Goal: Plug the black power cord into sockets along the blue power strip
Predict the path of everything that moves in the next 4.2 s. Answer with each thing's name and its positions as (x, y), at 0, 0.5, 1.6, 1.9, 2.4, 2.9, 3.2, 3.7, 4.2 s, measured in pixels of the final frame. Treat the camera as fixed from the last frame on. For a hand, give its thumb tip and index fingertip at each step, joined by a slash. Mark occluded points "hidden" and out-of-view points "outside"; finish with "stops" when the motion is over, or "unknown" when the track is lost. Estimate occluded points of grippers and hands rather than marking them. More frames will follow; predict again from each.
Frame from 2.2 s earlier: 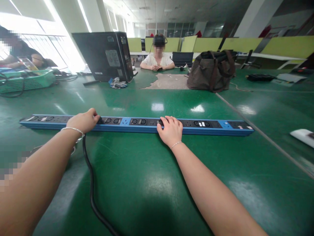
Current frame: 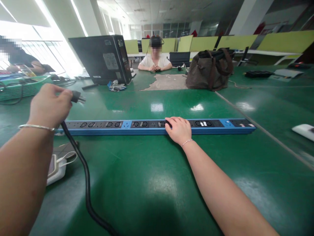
black power cord with plug: (102, 173) (108, 171) (114, 175) (115, 175) (114, 172) (116, 173) (115, 172) (117, 172) (112, 156)

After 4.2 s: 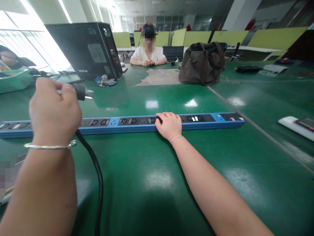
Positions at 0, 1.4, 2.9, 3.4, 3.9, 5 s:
black power cord with plug: (94, 157) (129, 170) (135, 176) (138, 176) (139, 174) (204, 167)
left hand: (76, 92)/(71, 94) (142, 116)/(139, 116) (137, 127)/(137, 117) (137, 125)/(137, 117) (138, 125)/(139, 117) (144, 128)/(138, 116)
right hand: (158, 120)/(156, 116) (157, 119)/(156, 116) (138, 126)/(141, 117) (140, 124)/(142, 119) (141, 124)/(142, 117) (185, 106)/(184, 106)

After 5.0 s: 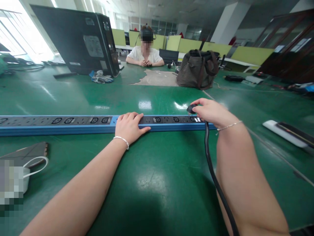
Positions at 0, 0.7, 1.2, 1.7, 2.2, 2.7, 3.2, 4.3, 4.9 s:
black power cord with plug: (210, 165) (203, 168) (200, 170) (196, 168) (198, 168) (201, 169) (229, 170) (224, 172) (225, 173)
right hand: (192, 106)/(190, 107) (187, 116)/(185, 113) (186, 119)/(185, 115) (186, 119)/(186, 116) (186, 119)/(185, 115) (188, 117)/(186, 113) (224, 106)/(221, 102) (210, 118)/(208, 114) (212, 119)/(214, 112)

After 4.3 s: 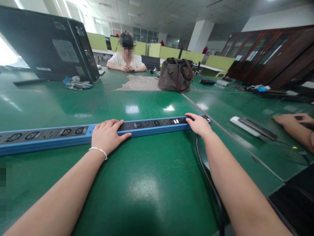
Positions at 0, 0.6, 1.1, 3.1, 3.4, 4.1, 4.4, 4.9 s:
black power cord with plug: (203, 167) (203, 167) (202, 167) (213, 167) (212, 167) (209, 167) (215, 167) (218, 168)
right hand: (187, 119)/(186, 115) (189, 120)/(190, 113) (189, 119)/(190, 114) (202, 118)/(203, 114) unknown

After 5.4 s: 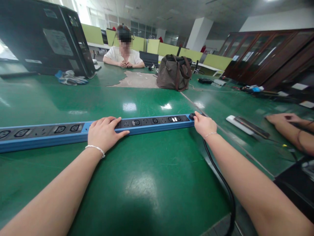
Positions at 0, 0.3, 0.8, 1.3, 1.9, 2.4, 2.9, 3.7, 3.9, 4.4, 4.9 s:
black power cord with plug: (216, 168) (214, 166) (210, 167) (206, 167) (205, 168) (205, 169) (202, 168) (204, 169) (207, 168) (195, 168) (188, 166)

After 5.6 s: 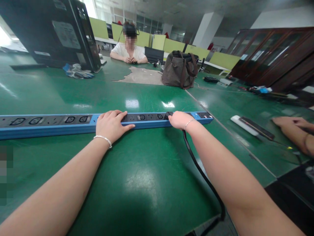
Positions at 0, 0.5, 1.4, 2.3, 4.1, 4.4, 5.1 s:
black power cord with plug: (199, 168) (201, 170) (186, 167) (178, 169) (154, 172) (154, 172) (151, 176)
left hand: (134, 125)/(126, 114) (134, 124)/(126, 113) (133, 124)/(126, 113) (133, 125)/(126, 114) (133, 125)/(126, 116) (133, 125)/(126, 116) (131, 123)/(132, 109)
right hand: (168, 118)/(172, 122) (170, 120)/(173, 126) (170, 118)/(172, 122) (159, 116)/(161, 125) (131, 115)/(135, 123) (131, 118)/(134, 124) (130, 113)/(132, 127)

